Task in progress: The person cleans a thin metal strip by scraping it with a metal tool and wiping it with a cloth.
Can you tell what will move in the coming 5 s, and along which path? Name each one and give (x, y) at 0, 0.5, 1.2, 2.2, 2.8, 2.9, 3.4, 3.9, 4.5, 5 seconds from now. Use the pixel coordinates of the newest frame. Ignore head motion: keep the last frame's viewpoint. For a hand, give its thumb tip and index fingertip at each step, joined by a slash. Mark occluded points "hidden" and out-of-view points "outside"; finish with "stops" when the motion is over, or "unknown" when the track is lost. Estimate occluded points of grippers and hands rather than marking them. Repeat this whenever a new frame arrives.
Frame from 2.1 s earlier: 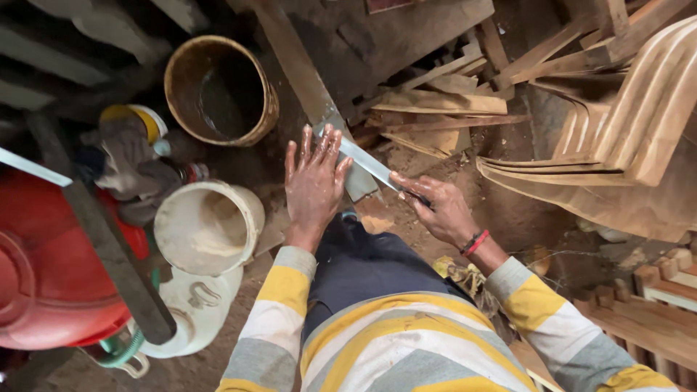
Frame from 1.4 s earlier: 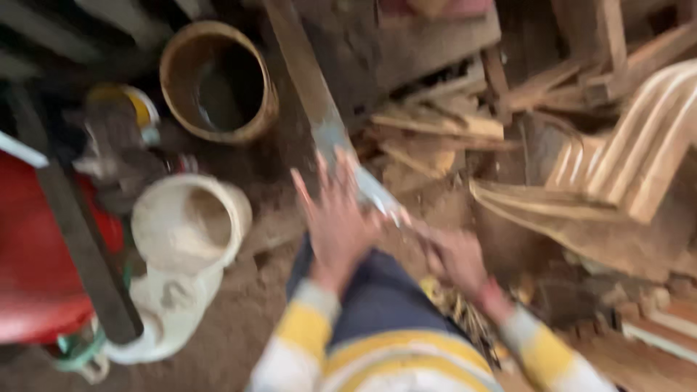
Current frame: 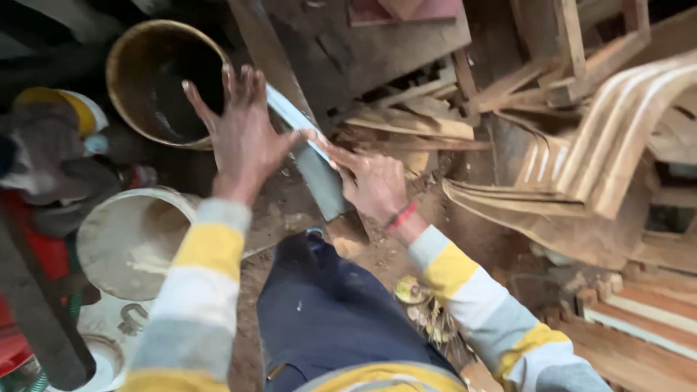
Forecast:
long thin steel blade: (314, 138) (309, 133) (375, 220) (348, 192) (362, 230) (356, 210) (315, 152) (228, 144) outside (37, 65)
left hand: (315, 137)/(258, 69) (314, 137)/(255, 69) (368, 221)/(319, 156) (331, 184)/(281, 121) (349, 219)/(293, 160) (348, 205)/(294, 147) (211, 74)/(224, 84) (89, 71)/(103, 84) outside (40, 67)/(23, 42)
right hand: (349, 183)/(334, 158) (346, 177)/(340, 158) (399, 253)/(385, 227) (381, 226)/(366, 201) (396, 256)/(373, 232) (392, 244)/(377, 223) (350, 154)/(314, 144) (264, 151)/(233, 141) (210, 72)/(213, 84) (167, 21)/(163, 36)

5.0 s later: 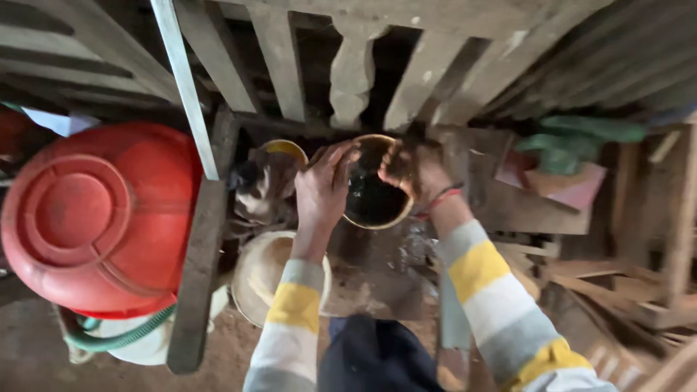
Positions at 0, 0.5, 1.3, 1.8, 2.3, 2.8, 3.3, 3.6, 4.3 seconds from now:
long thin steel blade: (346, 158) (371, 169) (383, 178) (400, 185) (371, 157) (342, 151) (350, 157) (360, 164) (392, 168)
left hand: (346, 159)/(351, 143) (368, 171)/(370, 160) (388, 185)/(381, 174) (389, 198)/(387, 188) (382, 173)/(370, 140) (353, 149)/(351, 143) (346, 162)/(343, 149) (364, 171)/(361, 160) (385, 183)/(373, 168)
right hand: (401, 141)/(392, 149) (385, 146)/(376, 153) (393, 173)/(391, 168) (436, 172)/(432, 163) (377, 144)/(383, 138) (374, 167)/(373, 171) (388, 139)/(376, 146) (367, 162)/(362, 155) (423, 159)/(423, 150)

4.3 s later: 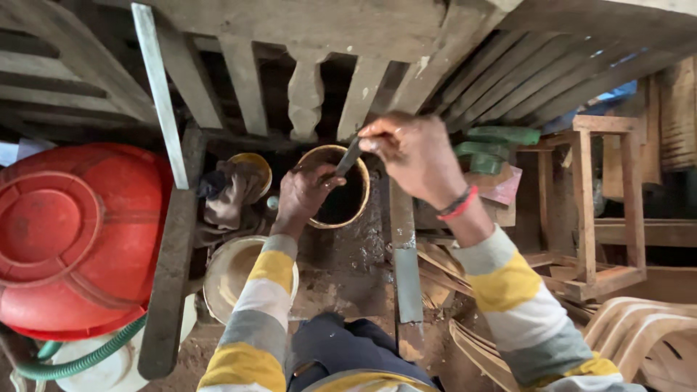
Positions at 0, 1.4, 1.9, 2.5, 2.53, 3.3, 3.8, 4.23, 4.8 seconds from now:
long thin steel blade: (346, 161) (445, 217) (500, 241) (514, 274) (517, 278) (559, 287) (546, 298) (531, 289) (526, 290)
left hand: (345, 181)/(335, 169) (388, 152)/(399, 141) (494, 176)/(489, 163) (524, 206)/(519, 190) (528, 210)/(523, 194) (569, 262)/(568, 230) (538, 196)/(525, 198) (504, 184)/(502, 186) (498, 187)/(496, 185)
right hand: (364, 143)/(363, 137) (528, 307)/(522, 294) (511, 320)/(515, 290) (537, 315)/(520, 303) (537, 313)/(520, 302) (563, 328)/(557, 314) (551, 328)/(545, 309) (546, 316)/(535, 299) (538, 314)/(529, 298)

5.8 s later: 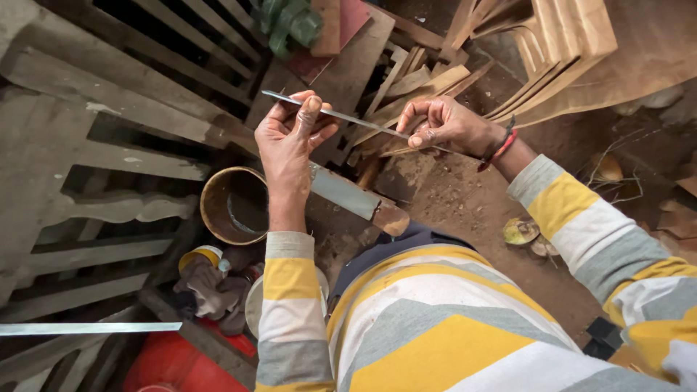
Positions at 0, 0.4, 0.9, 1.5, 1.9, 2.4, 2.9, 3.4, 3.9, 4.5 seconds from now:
long thin steel blade: (372, 126) (372, 123) (321, 137) (225, 206) (218, 203) (196, 182) (235, 102) (241, 152) (239, 148) (299, 175)
grey-brown cloth rag: (212, 292) (212, 292) (212, 292) (199, 306) (195, 313) (225, 187) (240, 148) (261, 130) (251, 122) (229, 151)
left hand: (312, 101)/(313, 94) (309, 103)/(309, 90) (254, 132)/(264, 118) (210, 289)/(198, 285) (180, 308)/(176, 311) (196, 205)/(195, 186) (207, 180)/(224, 139) (247, 142)/(255, 130) (234, 136)/(237, 128) (206, 163)/(218, 160)
right hand: (413, 142)/(404, 133) (415, 131)/(404, 129) (360, 134)/(354, 135) (245, 197)/(262, 190) (241, 193)/(256, 190) (248, 173)/(234, 159) (288, 122)/(266, 99) (291, 149)/(281, 145) (283, 148)/(305, 143) (333, 170)/(342, 169)

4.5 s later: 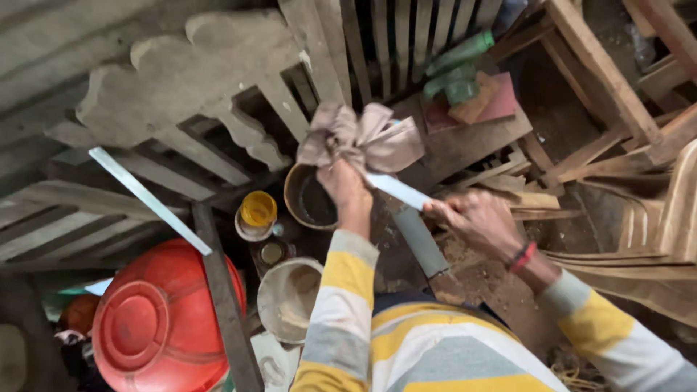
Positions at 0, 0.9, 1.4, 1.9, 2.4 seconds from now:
long thin steel blade: (401, 192) (379, 186) (423, 152) (369, 159) (408, 194)
grey-brown cloth rag: (357, 139) (351, 135) (341, 142) (364, 147) (343, 145)
left hand: (332, 138)/(342, 141) (325, 138)/(331, 135) (289, 158)/(306, 124) (355, 143)/(348, 135) (324, 135)/(322, 130)
right hand: (436, 206)/(437, 209) (396, 186)/(414, 217) (454, 177)/(463, 217) (386, 176)/(399, 184) (428, 209)/(441, 213)

